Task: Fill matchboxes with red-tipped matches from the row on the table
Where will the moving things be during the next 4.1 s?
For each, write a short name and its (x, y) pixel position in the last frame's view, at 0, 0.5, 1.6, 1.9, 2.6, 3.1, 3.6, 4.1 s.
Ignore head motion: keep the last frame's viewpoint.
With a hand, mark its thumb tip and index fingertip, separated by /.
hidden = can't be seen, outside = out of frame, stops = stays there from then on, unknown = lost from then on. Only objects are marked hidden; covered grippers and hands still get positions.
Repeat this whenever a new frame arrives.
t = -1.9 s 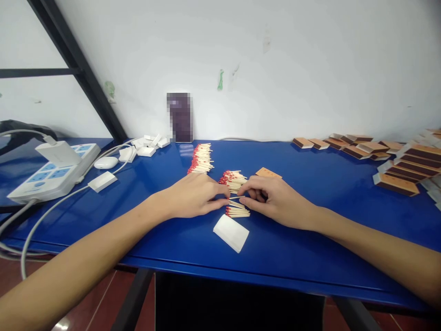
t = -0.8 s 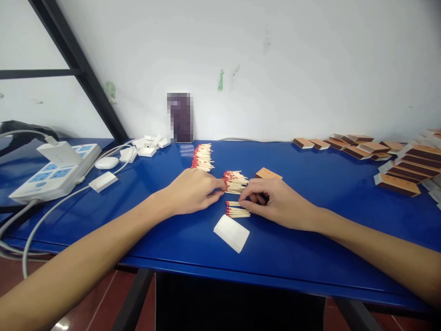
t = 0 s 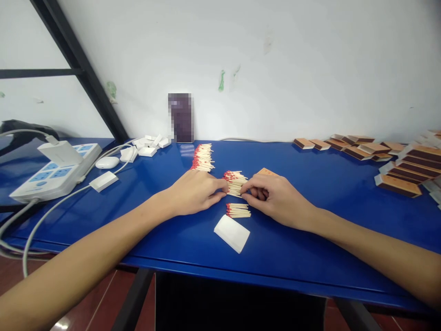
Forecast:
left hand: (221, 193)/(223, 195) (221, 195)/(221, 197) (222, 197)/(224, 198) (223, 198)/(222, 199) (219, 199)/(226, 204) (222, 191)/(222, 192) (223, 190)/(217, 190) (221, 192)/(217, 192)
right hand: (246, 195)/(243, 198) (246, 195)/(243, 201) (249, 200)/(246, 203) (252, 203)/(248, 203) (245, 198)/(245, 205) (246, 194)/(245, 198) (244, 192)/(245, 198) (245, 197)/(248, 201)

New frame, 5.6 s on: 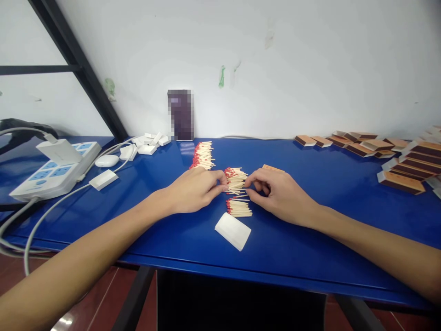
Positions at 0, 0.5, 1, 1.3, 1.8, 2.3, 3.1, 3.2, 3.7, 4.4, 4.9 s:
left hand: (225, 187)/(222, 190) (229, 195)/(225, 197) (225, 193)/(224, 195) (224, 193)/(225, 196) (224, 195)/(230, 198) (220, 188)/(225, 188) (223, 190)/(221, 191) stops
right hand: (252, 190)/(250, 191) (253, 192)/(252, 196) (249, 195)/(252, 200) (246, 195)/(251, 201) (244, 192)/(247, 197) (240, 194)/(242, 200) (247, 189)/(247, 194) (247, 189)/(248, 195) (244, 188)/(248, 194) (241, 188)/(244, 195) (243, 190)/(240, 195)

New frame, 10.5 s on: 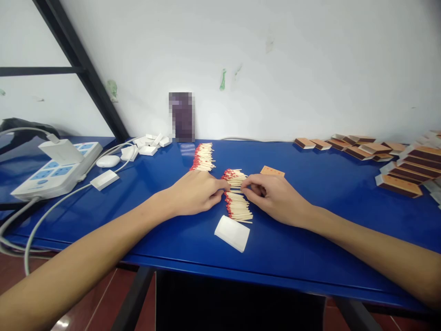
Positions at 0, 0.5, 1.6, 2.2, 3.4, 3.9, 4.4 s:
left hand: (219, 192)/(227, 194) (221, 192)/(224, 196) (222, 198)/(227, 202) (220, 188)/(222, 186) (222, 192)/(224, 192) (222, 191)/(224, 193) (227, 194)/(228, 192)
right hand: (244, 190)/(245, 196) (247, 194)/(244, 200) (242, 214)/(242, 204) (247, 191)/(245, 193) (246, 188)/(246, 190) (245, 190)/(243, 194) (245, 192)/(246, 195)

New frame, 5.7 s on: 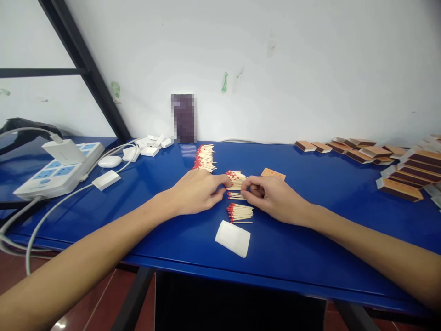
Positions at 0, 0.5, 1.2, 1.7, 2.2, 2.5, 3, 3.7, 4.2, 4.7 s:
right hand: (244, 193)/(247, 198) (246, 191)/(246, 195) (246, 190)/(242, 193) (247, 191)/(243, 195) (248, 190)/(244, 193) (249, 189)/(243, 192) (248, 190)/(241, 194) (248, 190)/(239, 193) (246, 191)/(236, 192) (246, 191)/(239, 196)

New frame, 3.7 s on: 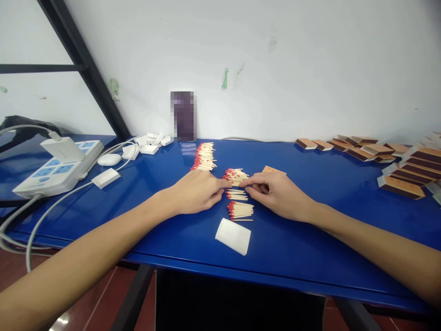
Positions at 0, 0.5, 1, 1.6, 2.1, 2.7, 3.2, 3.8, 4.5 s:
left hand: (220, 191)/(233, 187) (219, 188)/(225, 185) (219, 189)/(227, 185) (219, 190)/(227, 189) (222, 193)/(228, 194) (220, 192)/(229, 195) (221, 192)/(229, 196) (218, 186)/(226, 183) (218, 188)/(228, 184)
right hand: (248, 188)/(240, 191) (246, 189)/(236, 190) (246, 189)/(239, 194) (249, 186)/(248, 190) (245, 189)/(245, 194) (247, 186)/(249, 192) stops

